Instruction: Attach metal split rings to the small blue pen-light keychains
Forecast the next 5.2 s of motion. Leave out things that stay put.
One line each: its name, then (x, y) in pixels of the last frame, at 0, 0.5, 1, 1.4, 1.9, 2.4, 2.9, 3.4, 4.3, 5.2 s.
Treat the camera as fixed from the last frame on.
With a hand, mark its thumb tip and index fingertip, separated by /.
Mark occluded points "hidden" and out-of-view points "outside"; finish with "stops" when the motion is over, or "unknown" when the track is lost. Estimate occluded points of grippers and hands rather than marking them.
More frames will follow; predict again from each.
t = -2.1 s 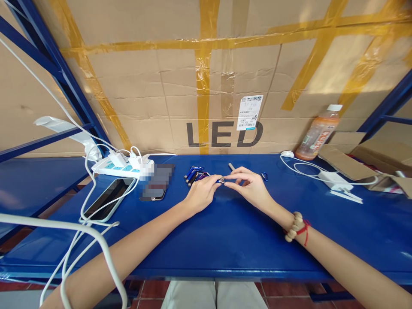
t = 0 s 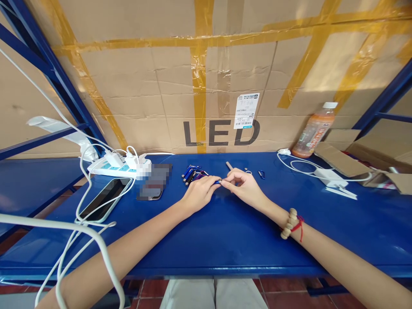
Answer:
metal split ring: (221, 181) (245, 175) hidden hidden hidden hidden hidden hidden hidden hidden
metal split ring: hidden hidden hidden (237, 173) (229, 171) (223, 179) (221, 179) (221, 179) (222, 186) (222, 181)
left hand: (219, 183)/(221, 181) (220, 184)/(222, 182) (221, 184)/(222, 183) (221, 185)/(223, 183) (220, 184)/(223, 183) (220, 183)/(221, 180) (219, 183)/(221, 177) (217, 182)/(222, 177) (219, 187)/(218, 189) (219, 183)/(224, 180)
right hand: (221, 181)/(227, 185) (245, 172)/(246, 173) (242, 172)/(240, 168) (241, 174)/(236, 173) (229, 173)/(228, 171) (223, 180)/(222, 177) (224, 180)/(221, 176) (224, 181)/(221, 179) (222, 187)/(224, 189) (222, 182)/(226, 183)

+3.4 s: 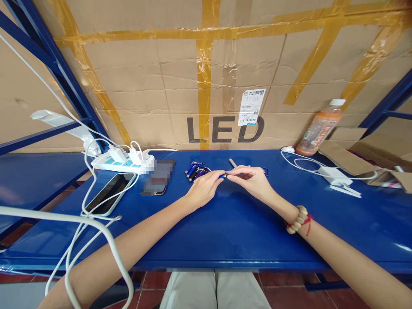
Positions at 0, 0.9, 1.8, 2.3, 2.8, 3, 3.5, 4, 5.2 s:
small blue pen-light keychain: (221, 176) (222, 182) (222, 178) (221, 177) (223, 184) (223, 185) (222, 185) (221, 182) (218, 179)
metal split ring: (226, 175) (226, 182) (226, 177) (225, 177) (227, 184) (228, 186) (226, 184) (225, 181) (224, 178)
left hand: (221, 179)/(226, 174) (223, 183)/(222, 186) (223, 180)/(228, 177) (221, 178)/(226, 178) (224, 186)/(225, 187) (226, 187)/(227, 188) (225, 186)/(227, 184) (224, 183)/(226, 181) (223, 182)/(225, 179)
right hand: (228, 177)/(226, 175) (227, 183)/(229, 185) (226, 178)/(230, 179) (229, 179)/(226, 176) (228, 185)/(231, 188) (227, 186)/(234, 190) (224, 183)/(234, 188) (224, 181)/(232, 185) (226, 180)/(224, 178)

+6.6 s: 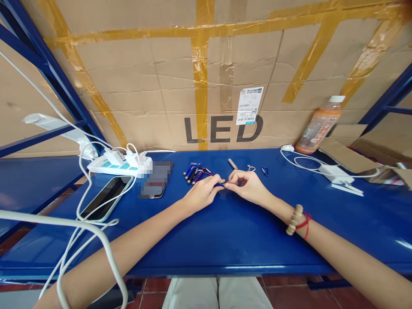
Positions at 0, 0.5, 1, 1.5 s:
left hand: (222, 186)/(221, 187) (223, 185)/(227, 182) (220, 180)/(224, 176) (218, 179)/(224, 177)
right hand: (223, 184)/(233, 188) (222, 182)/(231, 186) (225, 179)/(225, 174) (224, 180)/(224, 180)

